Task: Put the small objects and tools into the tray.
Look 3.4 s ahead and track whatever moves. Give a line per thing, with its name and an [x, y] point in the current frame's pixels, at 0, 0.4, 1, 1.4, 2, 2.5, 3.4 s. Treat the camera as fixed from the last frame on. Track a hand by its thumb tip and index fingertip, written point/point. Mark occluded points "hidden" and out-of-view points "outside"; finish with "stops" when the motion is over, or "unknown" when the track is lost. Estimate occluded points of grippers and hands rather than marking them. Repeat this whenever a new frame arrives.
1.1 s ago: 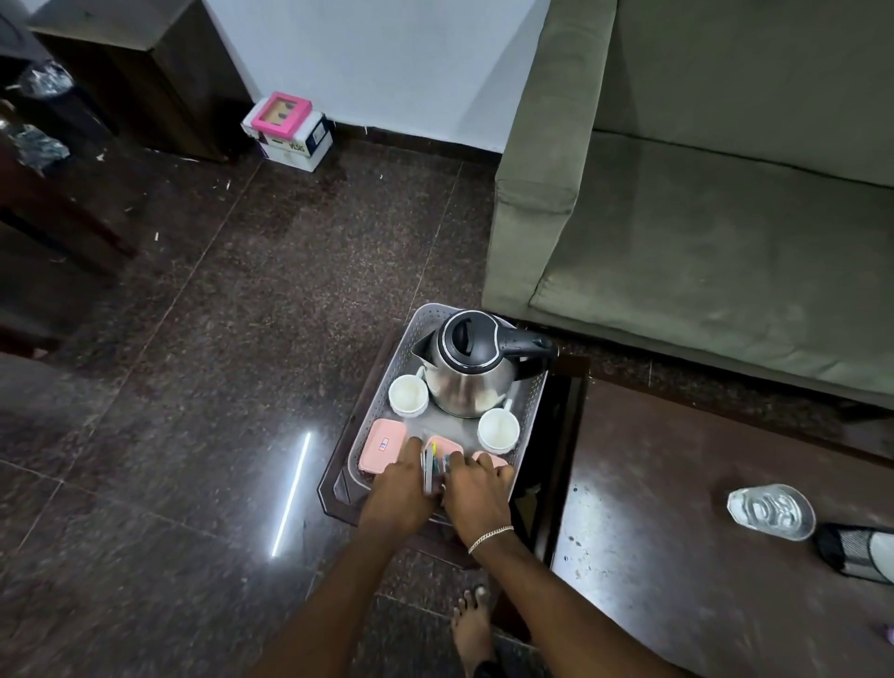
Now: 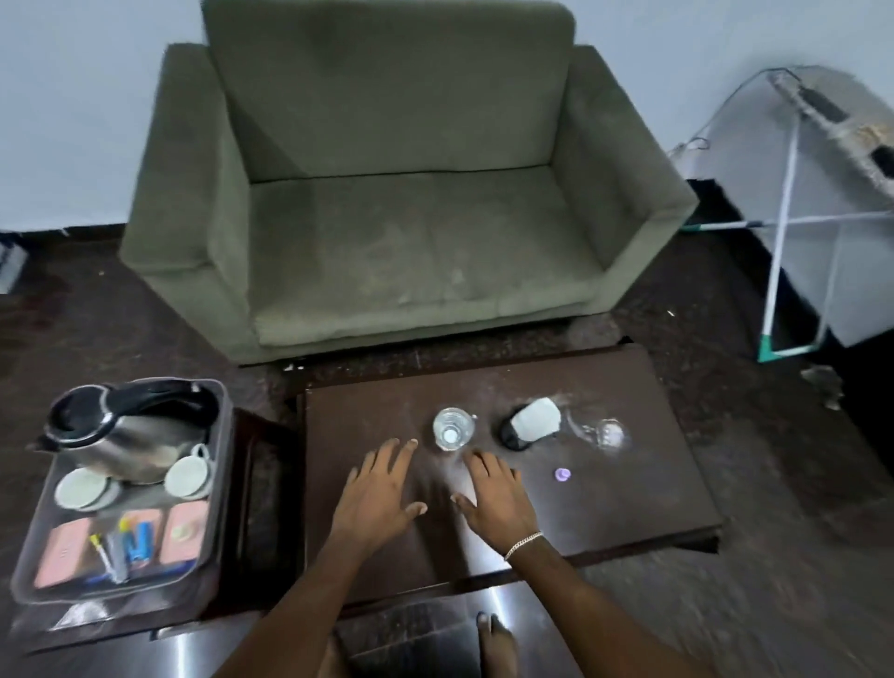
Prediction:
small bottle with purple cap: [562, 474] [562, 474] [563, 475] [552, 484] [422, 479] [126, 527] [69, 560]
left hand: [426, 506]/[410, 439] [531, 509]/[516, 459] [559, 484]/[559, 462] [547, 484]/[553, 484] [412, 490]/[419, 481] [107, 540]/[116, 533] [40, 569]/[54, 576]
right hand: [456, 493]/[464, 454] [562, 494]/[565, 474] [568, 482]/[565, 475] [557, 489]/[554, 489] [432, 490]/[425, 481] [128, 530]/[118, 527] [62, 561]/[72, 556]

